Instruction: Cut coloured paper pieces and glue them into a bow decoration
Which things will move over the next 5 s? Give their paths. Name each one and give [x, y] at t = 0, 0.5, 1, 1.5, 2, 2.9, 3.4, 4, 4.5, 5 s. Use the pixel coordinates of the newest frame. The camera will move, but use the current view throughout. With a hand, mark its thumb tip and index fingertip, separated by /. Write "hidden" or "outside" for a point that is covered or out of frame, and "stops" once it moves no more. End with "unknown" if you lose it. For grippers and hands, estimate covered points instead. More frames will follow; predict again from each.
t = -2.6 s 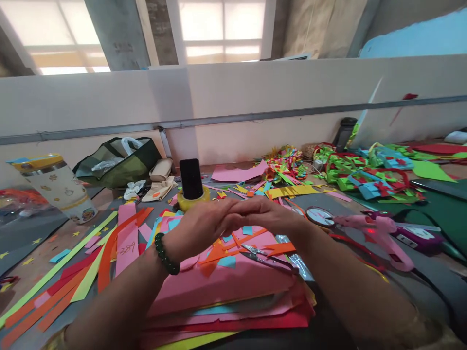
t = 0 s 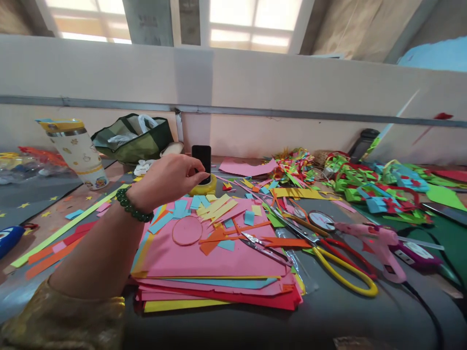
orange paper strip: [286, 242] [286, 242] [280, 244] [251, 201] [234, 209] [227, 208] [234, 206] [235, 212] [241, 209] [239, 213]
left hand: [207, 175]/[204, 178] [205, 175]/[203, 179] [208, 181]/[205, 183] [220, 178]/[214, 189] [240, 210]/[231, 222] [232, 196]/[235, 214] [239, 208]/[236, 217] [248, 208]/[243, 223] [248, 211]/[244, 224] [249, 212]/[244, 225]

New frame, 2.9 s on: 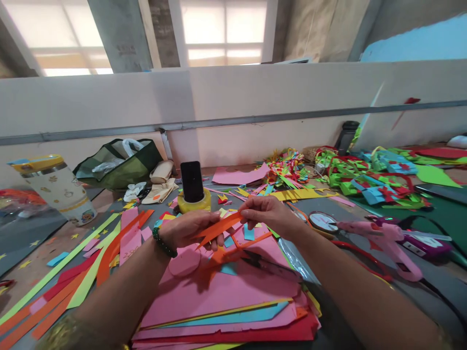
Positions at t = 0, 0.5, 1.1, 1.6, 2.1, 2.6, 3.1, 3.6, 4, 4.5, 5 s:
orange paper strip: [220, 227] [228, 224] [231, 232] [237, 226] [236, 231] [234, 228] [229, 232] [228, 228] [237, 212] [230, 221] [231, 222]
left hand: [224, 214]/[230, 232] [233, 227]/[232, 236] [243, 225]/[241, 241] [243, 228]/[241, 242] [244, 229]/[242, 243] [239, 223]/[245, 230] [234, 218]/[237, 229] [226, 223]/[235, 224] [232, 211]/[235, 213] [233, 213]/[229, 220] [234, 214]/[228, 219]
right hand: [240, 213]/[240, 214] [237, 211]/[236, 212] [236, 215]/[240, 217] [240, 211]/[244, 204] [237, 215]/[240, 209] [233, 214]/[237, 216] [233, 223]/[225, 223] [233, 228]/[223, 222] [234, 211]/[235, 222] [228, 227]/[233, 235] [231, 230]/[236, 237]

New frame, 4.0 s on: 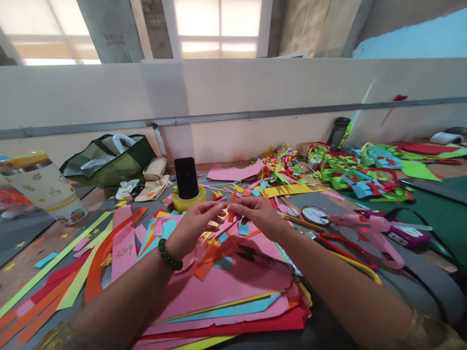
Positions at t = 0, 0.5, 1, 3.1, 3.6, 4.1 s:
orange paper strip: [231, 207] [224, 217] [225, 218] [223, 206] stops
left hand: [226, 206]/[229, 209] [228, 209]/[224, 216] [228, 209]/[223, 215] [225, 201]/[218, 206] [223, 197]/[219, 203] [234, 208]/[231, 209]
right hand: [229, 206]/[230, 217] [223, 222]/[228, 230] [226, 225]/[231, 232] unknown

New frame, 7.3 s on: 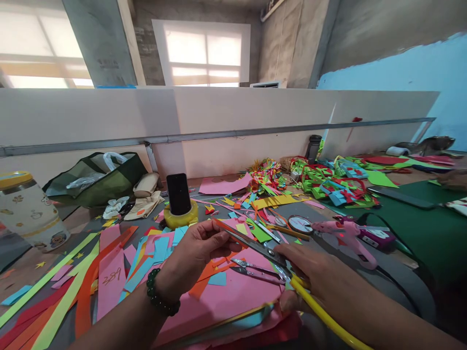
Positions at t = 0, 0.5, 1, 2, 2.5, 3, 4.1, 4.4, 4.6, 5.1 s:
orange paper strip: [226, 229] [219, 228] [226, 233] [225, 233] [225, 231] [197, 223] [219, 230] [222, 232] [224, 228] [226, 225]
large scissors with yellow and red handles: hidden [291, 278] [288, 276] [299, 244] [302, 237] stops
left hand: [232, 232]/[236, 233] [232, 231]/[232, 237] [235, 237]/[236, 241] [231, 230]/[228, 234] [226, 220]/[229, 236] [202, 200]/[205, 217] [224, 224]/[229, 238] [225, 236]/[228, 237] [223, 239]/[226, 236] [210, 228]/[222, 233]

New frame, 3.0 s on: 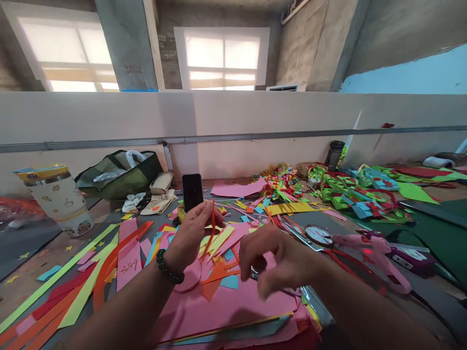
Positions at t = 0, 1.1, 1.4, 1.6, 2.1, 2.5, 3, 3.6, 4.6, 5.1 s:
orange paper strip: [213, 224] [233, 233] [236, 235] [238, 231] [240, 229] [238, 234] [240, 234] [238, 224] [254, 245] [256, 246]
large scissors with yellow and red handles: [321, 248] [321, 248] [321, 248] [321, 248] [321, 248] [321, 248] [321, 248] [321, 248] [318, 258] [321, 269]
left hand: [220, 202]/[220, 219] [240, 228]/[244, 242] [240, 239]/[242, 241] [237, 243]/[240, 240] [225, 230]/[236, 237] [241, 243]/[244, 249] [240, 238]/[246, 252] [237, 228]/[235, 235] [241, 233]/[244, 240] [245, 236]/[247, 242]
right hand: [242, 261]/[241, 262] [240, 228]/[238, 215] [248, 222]/[245, 206] [253, 217]/[250, 202] [257, 211]/[253, 198] [249, 217]/[246, 205] [241, 232]/[239, 224] [244, 219]/[245, 211] [344, 278]/[336, 270] unknown

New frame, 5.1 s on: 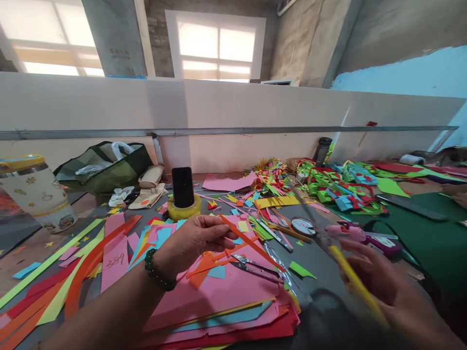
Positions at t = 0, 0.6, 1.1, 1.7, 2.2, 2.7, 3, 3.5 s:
orange paper strip: [242, 236] [244, 236] [244, 238] [244, 240] [257, 252] [253, 245] [252, 249] [251, 248]
large scissors with yellow and red handles: [303, 256] [307, 279] [299, 277] [299, 278] [299, 278] [308, 252] [296, 250] [294, 266]
left hand: [232, 227]/[234, 233] [236, 230]/[241, 238] [238, 230]/[242, 238] [239, 233]/[242, 241] [240, 233]/[244, 242] [235, 226]/[240, 236] [241, 236]/[244, 240] [242, 239]/[243, 244]

